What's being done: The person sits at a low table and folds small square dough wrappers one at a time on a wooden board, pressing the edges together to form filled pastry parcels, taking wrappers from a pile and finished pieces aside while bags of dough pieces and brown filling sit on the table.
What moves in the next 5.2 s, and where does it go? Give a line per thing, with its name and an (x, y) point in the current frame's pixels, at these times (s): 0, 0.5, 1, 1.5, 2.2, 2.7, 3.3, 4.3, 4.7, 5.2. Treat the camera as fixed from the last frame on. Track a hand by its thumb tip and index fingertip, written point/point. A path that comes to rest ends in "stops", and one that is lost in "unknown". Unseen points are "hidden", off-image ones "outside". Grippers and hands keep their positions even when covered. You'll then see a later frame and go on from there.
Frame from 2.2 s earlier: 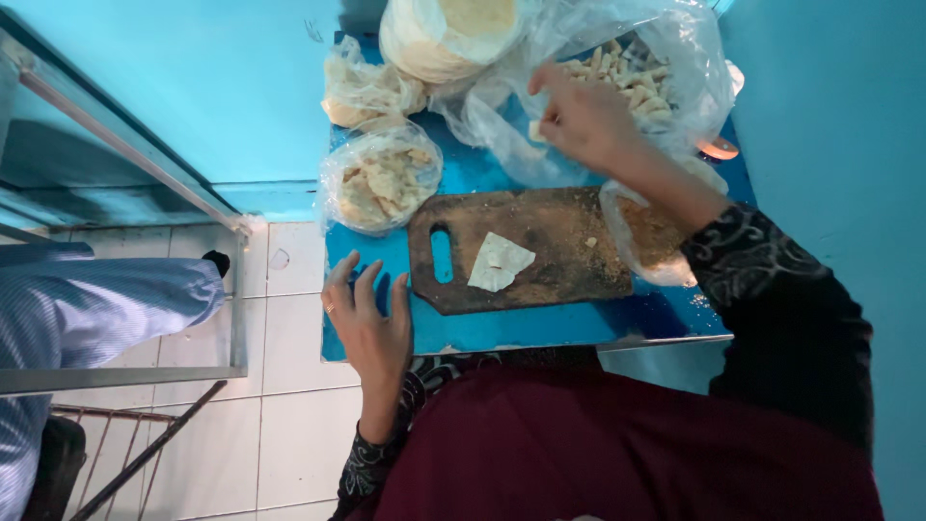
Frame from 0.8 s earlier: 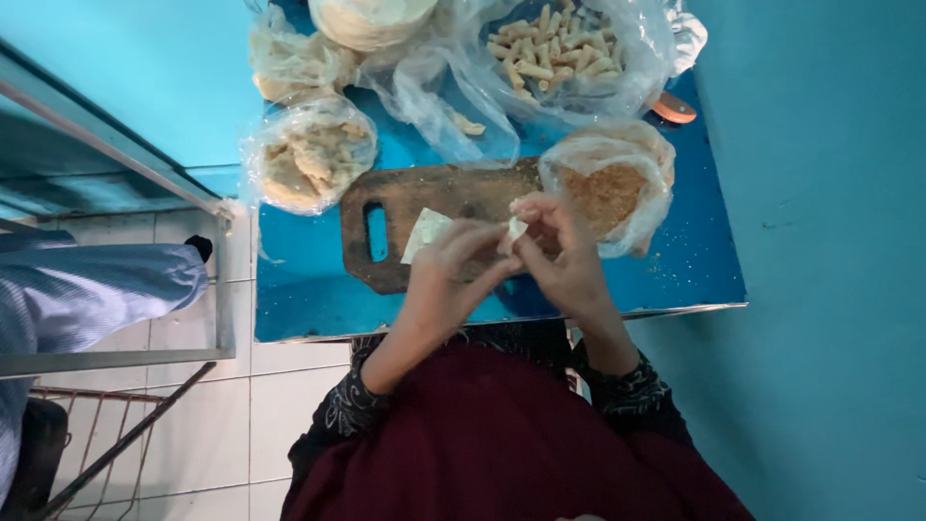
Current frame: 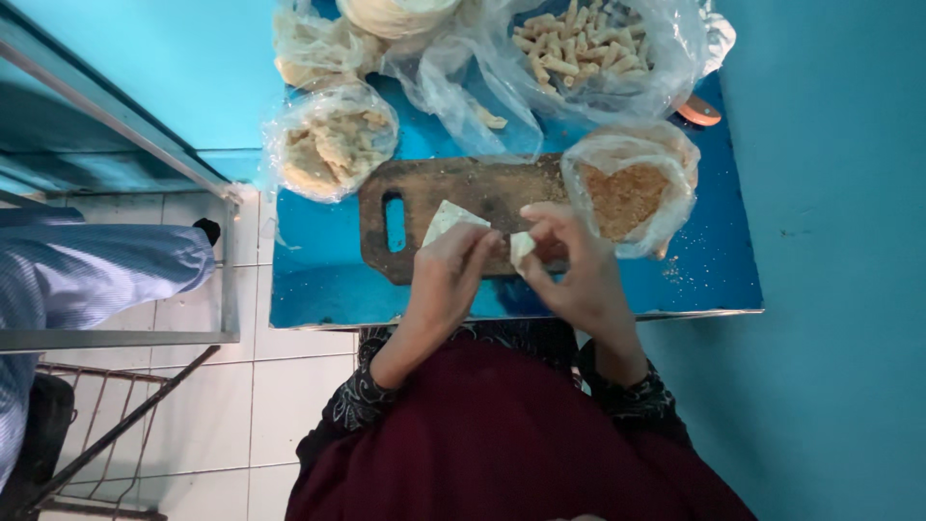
small crumpled dough wrapper piece: (521, 247) (506, 247) (497, 242) (505, 252) (499, 251) (490, 264) (523, 284) (524, 282) (525, 124) (504, 133)
left hand: (494, 239)/(493, 234) (497, 250)/(495, 247) (495, 254)/(509, 245) (479, 246)/(508, 250) (476, 256)/(489, 247) (491, 277)/(491, 257) (517, 298)/(520, 273) (518, 284)/(521, 265) (528, 102)/(522, 96) (445, 151)/(438, 138)
right hand: (524, 257)/(532, 210) (512, 278)/(524, 225) (506, 274)/(525, 240) (532, 250)/(549, 218) (529, 256)/(559, 224) (509, 276)/(529, 227) (545, 296)/(566, 253) (555, 220)/(581, 214) (593, 213)/(626, 189) (461, 241)/(467, 201)

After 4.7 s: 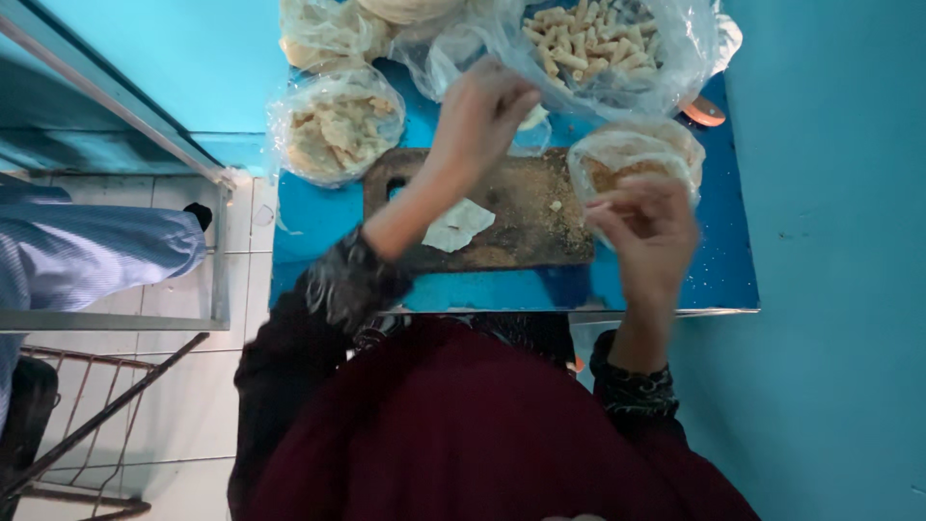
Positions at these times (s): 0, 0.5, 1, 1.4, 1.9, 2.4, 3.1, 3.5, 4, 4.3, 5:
small crumpled dough wrapper piece: (532, 117) (508, 126) stops
left hand: (534, 95)/(528, 89) (448, 142)/(442, 129) (458, 235)/(462, 229) (459, 233)/(459, 214) (457, 232)/(456, 219) (460, 253)/(469, 224) (461, 258)/(463, 232) (449, 261)/(453, 236) (419, 249)/(418, 231) (435, 256)/(427, 242) (443, 253)/(441, 245)
right hand: (594, 209)/(628, 187) (461, 233)/(469, 193) (466, 234)/(481, 187) (483, 236)/(497, 199) (537, 220)/(518, 185) (490, 218)/(464, 185) (494, 239)/(495, 177) (668, 179)/(684, 142) (614, 220)/(606, 175) (614, 215)/(636, 184) (472, 237)/(467, 216)

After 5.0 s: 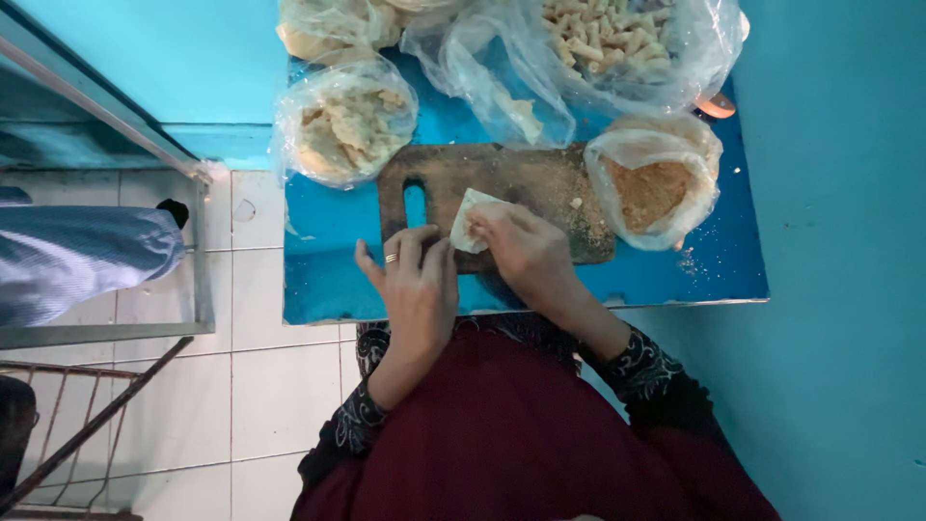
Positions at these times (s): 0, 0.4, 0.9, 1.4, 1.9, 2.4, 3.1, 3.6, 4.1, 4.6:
left hand: (448, 249)/(446, 242) (450, 254)/(448, 242) (447, 240)/(443, 231) (445, 246)/(446, 239) (449, 243)/(453, 220) (467, 232)/(464, 224) (472, 232)/(468, 223) (465, 221)/(463, 217) (458, 234)/(469, 216) (468, 231)/(468, 221)
right hand: (479, 233)/(475, 212) (513, 218)/(520, 180) (501, 216)/(511, 179) (496, 219)/(505, 181) (491, 219)/(501, 182) (489, 221)/(500, 184) (493, 247)/(488, 190) (478, 212)/(475, 201) (501, 234)/(479, 211) (489, 223)/(485, 213)

